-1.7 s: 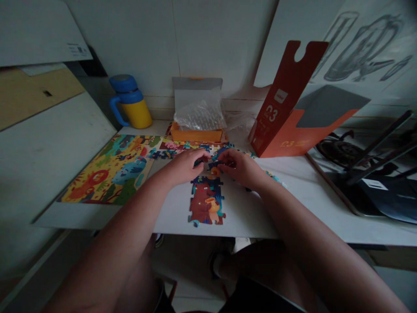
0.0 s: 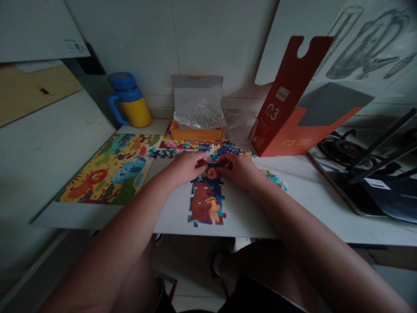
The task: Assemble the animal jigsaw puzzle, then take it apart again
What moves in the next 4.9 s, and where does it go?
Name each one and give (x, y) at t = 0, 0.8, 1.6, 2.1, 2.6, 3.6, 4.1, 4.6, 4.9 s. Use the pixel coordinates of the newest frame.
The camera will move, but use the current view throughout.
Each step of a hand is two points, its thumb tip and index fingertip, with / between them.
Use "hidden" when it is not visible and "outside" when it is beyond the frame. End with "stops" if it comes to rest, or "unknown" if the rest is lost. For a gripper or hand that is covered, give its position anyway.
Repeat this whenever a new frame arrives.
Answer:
yellow multicolored puzzle piece: hidden hidden hidden (184, 148) (191, 149) (186, 141) (163, 132) (200, 178) (198, 174)
blue multicolored puzzle piece: (211, 163) (181, 146) hidden hidden hidden hidden hidden hidden hidden
left hand: (205, 167)/(206, 167) (179, 148)/(181, 149) (195, 159)/(190, 155) (181, 141)/(181, 148) (187, 142)/(188, 146) (183, 140)/(182, 137) (160, 132)/(151, 130) (207, 174)/(205, 169) (202, 166)/(202, 163)
right hand: (218, 170)/(218, 166) (217, 175)/(217, 174) (243, 145)/(245, 153) (253, 140)/(256, 151) (248, 148)/(250, 154) (247, 150)/(244, 152) (244, 153)/(241, 157) (229, 168)/(232, 173) (228, 174)/(232, 179)

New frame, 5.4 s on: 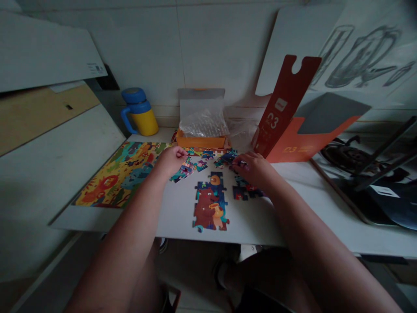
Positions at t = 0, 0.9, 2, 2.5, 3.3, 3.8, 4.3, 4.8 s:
light turquoise puzzle piece: hidden hidden hidden hidden hidden (281, 191) (302, 206) hidden
right hand: (235, 166)/(234, 164) (240, 172)/(239, 165) (236, 172)/(244, 167) (243, 166)/(246, 164) (247, 178)/(245, 171) (273, 192)/(275, 185) (311, 200)/(315, 195) (273, 189)/(271, 178)

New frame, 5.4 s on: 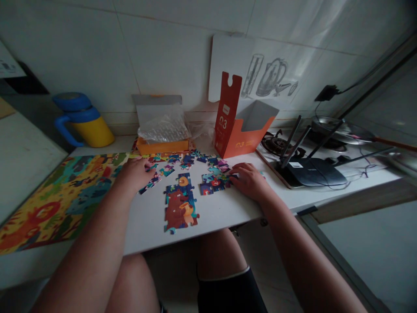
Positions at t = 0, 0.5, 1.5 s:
left hand: (153, 170)/(151, 167) (148, 166)/(150, 168) (157, 180)/(153, 172)
right hand: (233, 177)/(229, 174) (235, 177)/(233, 175) (236, 166)/(233, 166)

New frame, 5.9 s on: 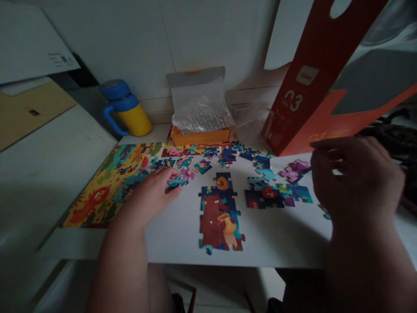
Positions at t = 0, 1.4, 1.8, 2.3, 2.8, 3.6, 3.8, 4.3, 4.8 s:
dark blue puzzle piece: (300, 194) (300, 194) (303, 192) (305, 187) (277, 176) (214, 182) (216, 179) (237, 174) (236, 177)
left hand: (180, 185)/(179, 178) (181, 186)/(180, 182) (180, 185)/(181, 183) (185, 181)/(187, 180) (207, 209)/(209, 197) stops
right hand: (311, 155)/(309, 149) (308, 190)/(315, 186) (301, 201)/(311, 196) (304, 193)/(309, 187) (282, 175)/(280, 166) (219, 177)/(211, 176) (222, 175)/(213, 173) (240, 168)/(233, 168) (240, 170)/(235, 171)

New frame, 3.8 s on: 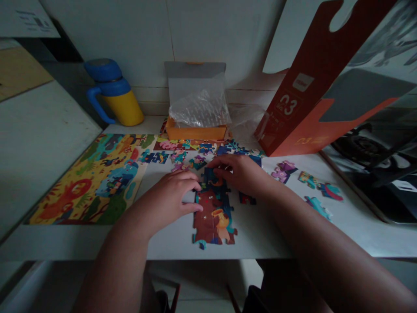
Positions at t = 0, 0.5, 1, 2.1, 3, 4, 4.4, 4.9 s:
dark blue puzzle piece: (211, 176) (231, 171) (230, 174) stops
teal patterned puzzle piece: (249, 180) (249, 180) (249, 180) (249, 180) (249, 180) (250, 178) (249, 176) (235, 167)
left hand: (200, 208)/(202, 194) (201, 208)/(201, 194) (200, 206)/(201, 193) (179, 180)/(174, 174) (178, 181)/(172, 175) (200, 196)/(200, 188) stops
right hand: (217, 171)/(208, 169) (234, 166)/(227, 166) (234, 168)/(228, 169) (239, 166)/(243, 170) (256, 187)/(254, 175) (252, 185)/(255, 180) (250, 182)/(250, 176) (237, 165)/(231, 162)

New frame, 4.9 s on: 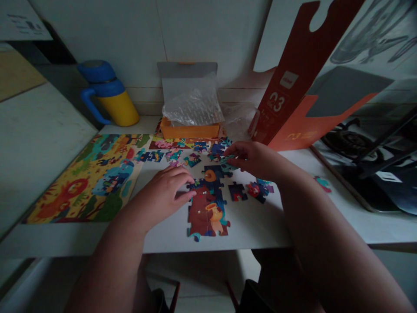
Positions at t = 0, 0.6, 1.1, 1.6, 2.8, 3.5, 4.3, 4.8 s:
teal patterned puzzle piece: (227, 163) (219, 164) (248, 160) (243, 167) (248, 169) (248, 169) (248, 169) hidden
navy puzzle piece: hidden hidden hidden hidden (236, 151) (237, 147) (238, 142) (235, 146)
left hand: (193, 191)/(194, 187) (187, 183)/(189, 182) (188, 184)/(188, 184) (189, 185)/(190, 186) (177, 175)/(175, 173) (177, 180)/(185, 170) stops
right hand: (230, 161)/(225, 158) (224, 163)/(219, 156) (251, 151)/(251, 152) (244, 160)/(243, 163) (248, 157)/(247, 158) (219, 158)/(218, 148) (236, 146)/(242, 138) (232, 149)/(234, 145)

